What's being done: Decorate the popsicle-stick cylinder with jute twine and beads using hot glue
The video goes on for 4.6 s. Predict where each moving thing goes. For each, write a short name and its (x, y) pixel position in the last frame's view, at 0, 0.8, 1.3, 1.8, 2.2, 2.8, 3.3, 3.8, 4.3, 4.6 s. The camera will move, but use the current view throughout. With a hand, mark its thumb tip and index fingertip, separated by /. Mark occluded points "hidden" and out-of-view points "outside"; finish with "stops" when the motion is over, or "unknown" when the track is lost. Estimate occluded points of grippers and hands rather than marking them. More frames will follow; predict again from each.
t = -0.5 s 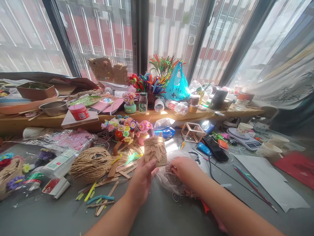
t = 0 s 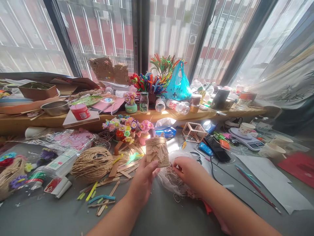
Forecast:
twine-wrapped popsicle-stick cylinder: (157, 152) (164, 159) (168, 161) (169, 162) (167, 161) (168, 163) (168, 163) (167, 162) (164, 159) (159, 156)
left hand: (156, 160)/(157, 150) (171, 171)/(161, 152) (175, 177)/(167, 154) (175, 179)/(166, 153) (174, 174)/(166, 154) (176, 177)/(164, 154) (175, 177)/(163, 155) (175, 174)/(162, 156) (170, 168)/(159, 155) (165, 163)/(155, 152)
right hand: (176, 168)/(176, 173) (181, 163)/(178, 165) (182, 168)/(180, 170) (182, 167)/(180, 167) (180, 172)/(174, 160) (182, 167)/(180, 168) (180, 167)/(176, 166) (180, 167)/(175, 162) (187, 164)/(183, 162) (185, 164)/(183, 164)

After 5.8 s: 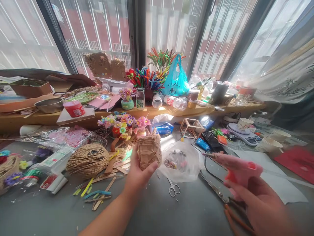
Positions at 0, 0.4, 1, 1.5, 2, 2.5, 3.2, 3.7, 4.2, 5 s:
twine-wrapped popsicle-stick cylinder: (149, 151) (153, 153) (148, 149) (152, 150) (154, 151) (159, 156) (161, 159) stops
pink hot glue gun: (239, 170) (209, 165) (212, 176) (205, 173) (199, 170) (218, 173) (196, 175) stops
left hand: (155, 159)/(140, 143) (158, 160)/(147, 144) (151, 153)/(144, 142) (155, 157)/(148, 143) (157, 157)/(149, 145) (164, 166)/(153, 146) (168, 170)/(155, 145) stops
right hand: (224, 182)/(228, 175) (200, 171)/(191, 171) (202, 175)/(196, 168) unknown

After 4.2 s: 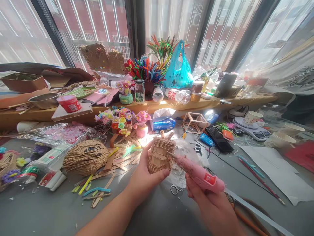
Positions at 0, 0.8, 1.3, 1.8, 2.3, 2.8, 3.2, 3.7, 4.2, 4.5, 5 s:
twine-wrapped popsicle-stick cylinder: (161, 156) (161, 156) (152, 147) (151, 146) (149, 145) (154, 148) (154, 149) (155, 150) (159, 154) stops
pink hot glue gun: (200, 175) (201, 176) (234, 183) (221, 196) (225, 196) stops
left hand: (170, 169)/(156, 141) (170, 169)/(156, 141) (156, 154)/(147, 139) (154, 153)/(146, 138) (153, 151)/(145, 138) (156, 154)/(149, 141) (157, 155)/(150, 141) (160, 158)/(150, 141) (169, 168)/(152, 140) stops
right hand: (186, 177)/(179, 162) (187, 178)/(180, 161) (219, 184)/(224, 198) (215, 201)/(224, 214) (203, 174)/(201, 182) (172, 160)/(172, 165) (166, 165)/(167, 162) (173, 153)/(172, 159) (173, 156)/(171, 157) (171, 157)/(169, 157) (170, 155)/(169, 156)

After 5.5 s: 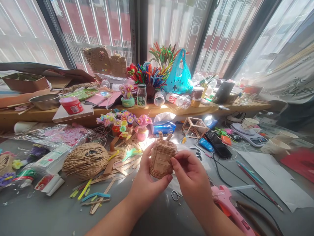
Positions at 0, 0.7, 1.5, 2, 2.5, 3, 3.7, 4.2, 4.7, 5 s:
twine-wrapped popsicle-stick cylinder: (162, 159) (163, 160) (163, 159) (158, 154) (160, 156) (158, 153) (157, 151) (157, 153) (156, 151) (155, 151)
pink hot glue gun: (226, 201) (226, 201) (226, 201) (226, 201) (226, 201) (226, 201) (226, 201) (226, 201) (231, 204) (264, 198)
left hand: (171, 174)/(155, 143) (172, 174)/(155, 144) (172, 174)/(156, 144) (163, 163)/(152, 143) (169, 166)/(154, 144) (160, 162)/(153, 143) (157, 158)/(155, 146) (160, 159)/(155, 145) (161, 165)/(155, 147) (160, 163)/(153, 145)
right hand: (173, 158)/(174, 160) (174, 158)/(176, 157) (174, 158)/(177, 158) (180, 172)/(172, 157) (167, 182)/(163, 170) (191, 163)/(184, 153) (179, 172)/(174, 174) (211, 190)/(218, 200) (225, 204)/(225, 204) (248, 197)/(240, 192)

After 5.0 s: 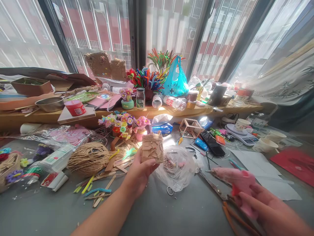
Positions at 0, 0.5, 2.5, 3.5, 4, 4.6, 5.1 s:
pink hot glue gun: (238, 182) (203, 154) (187, 168) (187, 170) (200, 166) (218, 197) (215, 179)
left hand: (156, 159)/(150, 144) (155, 158)/(150, 144) (160, 161)/(153, 142) (161, 161)/(153, 143) (156, 159)/(153, 142) (152, 155)/(147, 143) (151, 154)/(150, 144)
right hand: (235, 190)/(230, 186) (194, 158)/(187, 150) (174, 172)/(170, 165) (174, 175)/(170, 170) (184, 165)/(181, 157) (216, 206)/(212, 200) (209, 182)/(214, 183)

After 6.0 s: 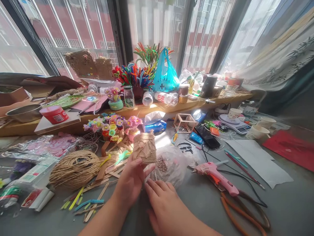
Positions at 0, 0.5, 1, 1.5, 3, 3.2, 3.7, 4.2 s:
twine-wrapped popsicle-stick cylinder: (144, 149) (141, 149) (142, 149) (143, 150) (153, 157) stops
left hand: (141, 158)/(141, 146) (140, 157)/(139, 144) (140, 159)/(139, 143) (142, 159)/(141, 145) (157, 174)/(147, 146) (157, 174)/(148, 147) stops
right hand: (146, 212)/(143, 187) (165, 176)/(159, 173) unknown

